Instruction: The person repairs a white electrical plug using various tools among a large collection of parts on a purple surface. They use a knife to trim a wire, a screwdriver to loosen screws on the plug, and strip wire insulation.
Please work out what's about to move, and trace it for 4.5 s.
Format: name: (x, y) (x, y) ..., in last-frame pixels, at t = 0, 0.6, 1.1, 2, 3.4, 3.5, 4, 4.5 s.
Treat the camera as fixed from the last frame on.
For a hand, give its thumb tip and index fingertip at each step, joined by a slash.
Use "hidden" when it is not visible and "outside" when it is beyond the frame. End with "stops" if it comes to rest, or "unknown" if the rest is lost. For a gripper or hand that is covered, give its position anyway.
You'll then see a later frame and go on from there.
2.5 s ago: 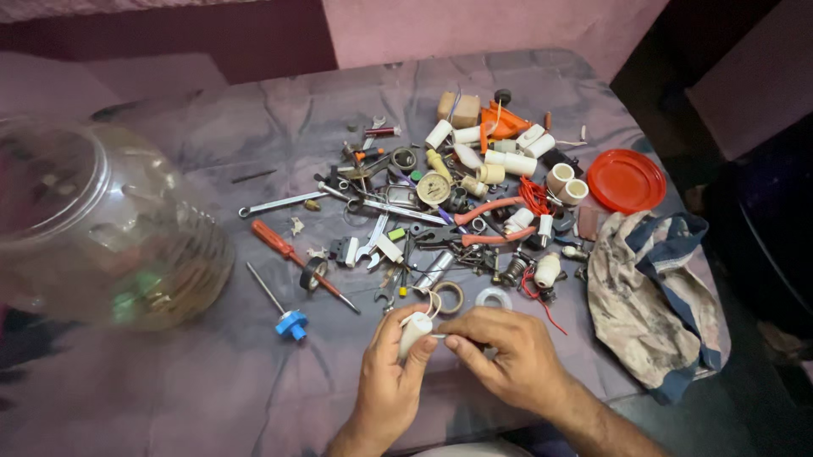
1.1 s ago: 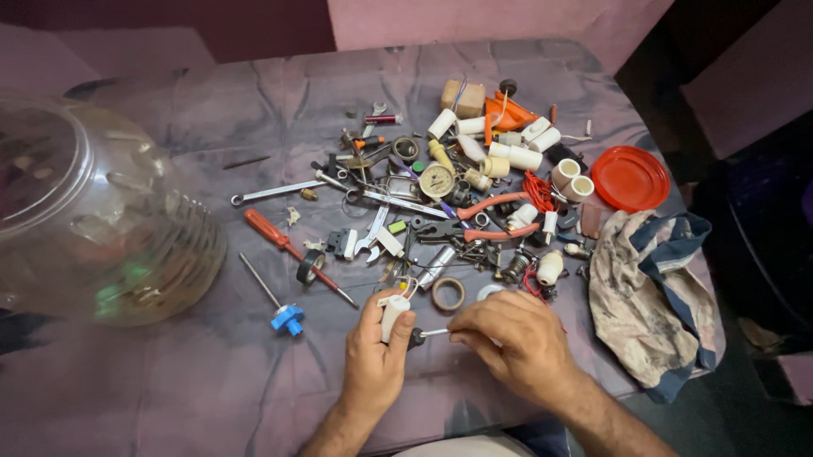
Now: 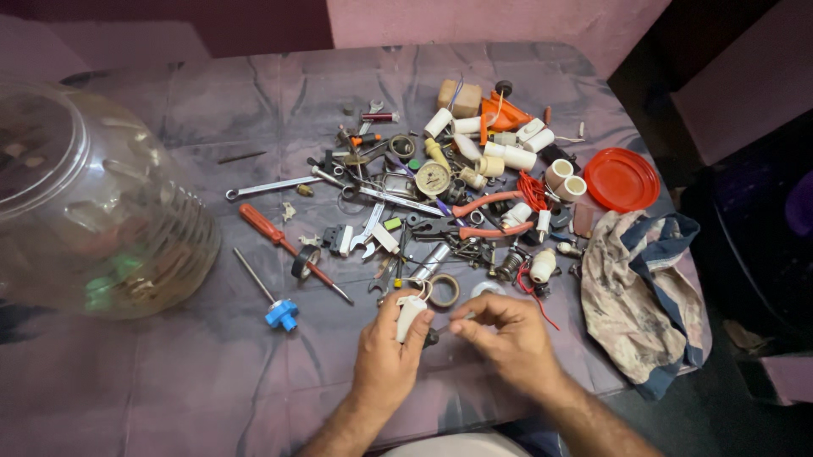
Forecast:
white cylindrical capacitor with wires: (409, 317) (407, 317) (416, 324) (411, 335) (422, 349) (421, 347) (418, 343) (426, 352)
black-handled screwdriver: (452, 329) (470, 322) (490, 347) (478, 355) (460, 368) (457, 366) (458, 353) (483, 345)
left hand: (428, 312)/(416, 299) (429, 316)/(416, 294) (444, 333)/(428, 302) (443, 343)/(419, 321) (454, 370)/(428, 337) (453, 369)/(426, 338) (450, 356)/(423, 328) (455, 377)/(439, 336)
right hand: (456, 326)/(455, 320) (470, 333)/(458, 311) (470, 349)/(462, 328) (460, 360)/(457, 335) (466, 376)/(445, 351) (462, 374)/(444, 349) (460, 359)/(448, 334) (452, 349)/(453, 330)

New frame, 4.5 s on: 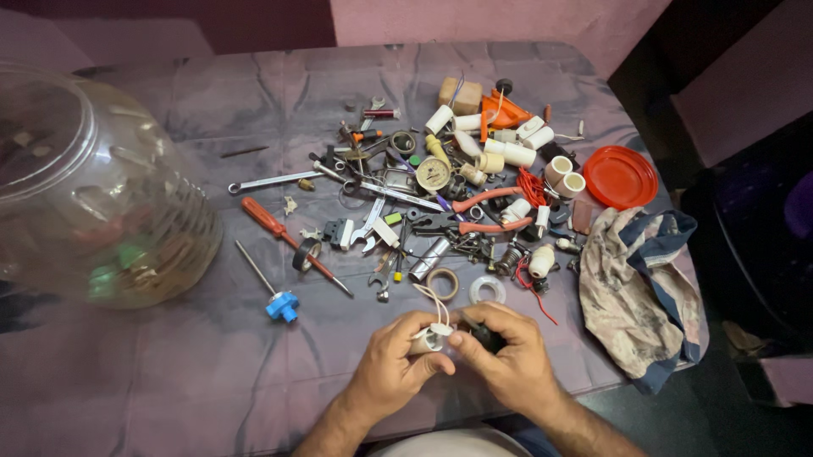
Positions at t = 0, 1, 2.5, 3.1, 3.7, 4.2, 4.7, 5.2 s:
white cylindrical capacitor with wires: (427, 340) (426, 326) (410, 310) (414, 311) (413, 311) (416, 315) stops
black-handled screwdriver: (483, 334) (480, 320) (516, 333) (480, 335) stops
left hand: (455, 365)/(440, 325) (440, 337)/(426, 311) (421, 321)/(414, 296) (424, 322)/(419, 296) (425, 321)/(421, 299) (426, 323)/(424, 301) (426, 323)/(425, 302) (424, 323)/(429, 306)
right hand: (453, 337)/(453, 319) (452, 332)/(446, 311) (491, 332)/(478, 303) (445, 328)/(448, 313) (445, 337)/(448, 316) (451, 343)/(445, 320) (452, 339)/(444, 321) (456, 347)/(442, 323)

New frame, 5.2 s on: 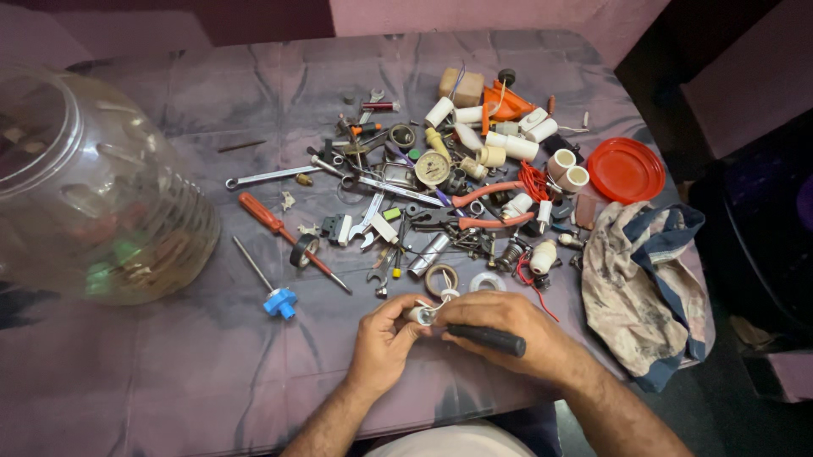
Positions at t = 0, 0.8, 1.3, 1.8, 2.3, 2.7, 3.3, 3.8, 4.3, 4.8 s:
black-handled screwdriver: (478, 335) (485, 340) (480, 331) (478, 325) (459, 320) stops
left hand: (424, 321)/(429, 304) (426, 321)/(423, 303) (422, 322)/(420, 302) (428, 324)/(416, 302) (422, 317)/(412, 297) (419, 316)/(412, 295) (417, 319)/(419, 299) (429, 328)/(425, 305) (428, 323)/(425, 302) (420, 315)/(416, 292)
right hand: (454, 347)/(440, 322) (446, 336)/(442, 313) (446, 333)/(450, 320) (466, 332)/(466, 317) (458, 334)/(459, 309) (456, 333)/(452, 310) (450, 331)/(442, 307) (453, 336)/(453, 316) (453, 329)/(452, 304) (450, 329)/(451, 309)

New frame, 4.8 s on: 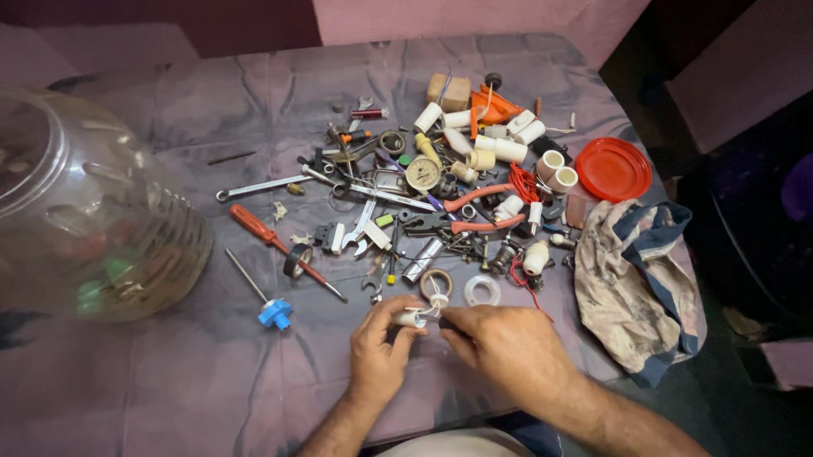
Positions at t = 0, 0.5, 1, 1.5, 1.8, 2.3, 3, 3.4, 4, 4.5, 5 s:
white cylindrical capacitor with wires: (409, 319) (400, 310) (399, 313) (404, 318) (409, 322) (410, 327) (405, 345) (407, 334) (404, 328) stops
black-handled screwdriver: (453, 326) (486, 321) (470, 315) (468, 288) (479, 295) (484, 300) (472, 315) (484, 304) (480, 312) (465, 324) (460, 321)
left hand: (416, 323)/(411, 300) (413, 317)/(402, 298) (414, 321)/(402, 300) (418, 329)/(408, 305) (424, 333)/(413, 309) (430, 336)/(415, 312) (444, 347)/(427, 317) (435, 337)/(421, 318) (433, 333)/(417, 313) (439, 337)/(424, 308) (432, 329)/(419, 305)
right hand: (445, 336)/(446, 316) (472, 329)/(472, 301) (471, 317)/(464, 310) (445, 291)/(431, 273) (454, 297)/(442, 285) (452, 307)/(453, 296) (440, 326)/(442, 320) (451, 312)/(455, 305) (457, 312)/(462, 296) (438, 327)/(439, 314) (434, 325)/(434, 309)

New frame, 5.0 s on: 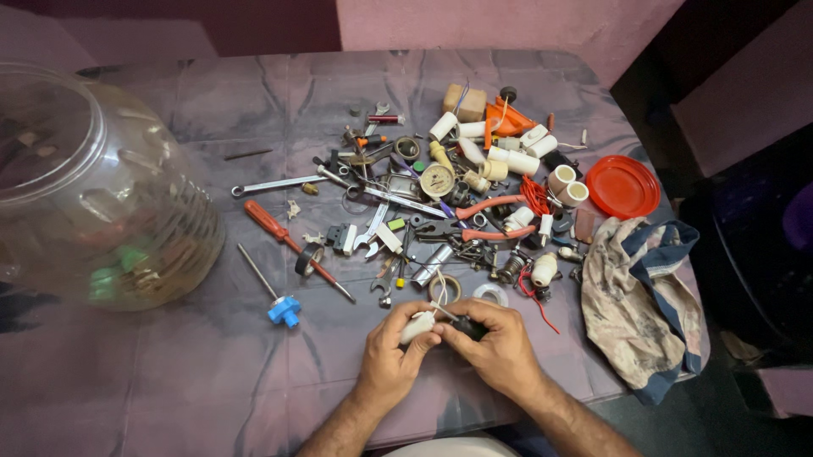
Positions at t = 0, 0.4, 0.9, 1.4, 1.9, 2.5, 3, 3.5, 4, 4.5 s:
white cylindrical capacitor with wires: (417, 328) (419, 321) (427, 238) (427, 244) (428, 249) (410, 224) (389, 213) stops
black-handled screwdriver: (467, 326) (457, 333) (466, 255) (460, 255) (464, 259) (473, 236) (451, 230) (457, 208) (423, 232) (505, 246)
left hand: (440, 333)/(427, 308) (429, 330)/(419, 298) (431, 269)/(424, 208) (437, 274)/(421, 216) (435, 274)/(423, 222) (414, 246)/(405, 204) (392, 222)/(390, 202) (386, 218)/(398, 205) (393, 220)/(393, 200) (397, 225)/(389, 205)
right hand: (442, 329)/(442, 313) (441, 342)/(438, 305) (433, 266)/(444, 213) (430, 270)/(442, 220) (434, 274)/(440, 226) (446, 251)/(456, 210) (475, 224)/(476, 217) (478, 236)/(476, 221) (450, 262)/(441, 287) (492, 288)/(471, 299)

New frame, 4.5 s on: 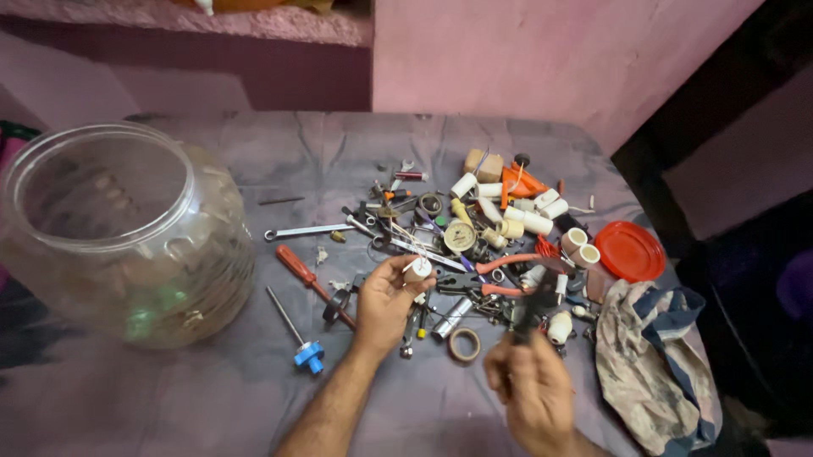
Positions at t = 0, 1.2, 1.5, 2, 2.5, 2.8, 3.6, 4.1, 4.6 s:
white cylindrical capacitor with wires: (418, 270) (419, 275) (420, 276) (418, 273) (421, 271) (423, 278) (407, 271) (380, 261) (125, 222)
black-handled screwdriver: (533, 311) (440, 314) (452, 301) (509, 312) (444, 302) (448, 308) (483, 301) (511, 344) (511, 345)
left hand: (427, 284)/(420, 265) (427, 285)/(412, 271) (427, 285)/(415, 272) (422, 286)/(416, 270) (420, 282)/(420, 266) (417, 284)/(426, 274) (399, 273)/(408, 251) (392, 268)/(373, 247) (133, 173)/(67, 151)
right hand: (523, 351)/(501, 360) (475, 349)/(462, 371) (467, 340)/(457, 362) (502, 359)/(487, 370) (457, 339)/(450, 365) (460, 339)/(457, 369) (473, 328)/(472, 319) (484, 323)/(478, 298) (483, 320)/(477, 299)

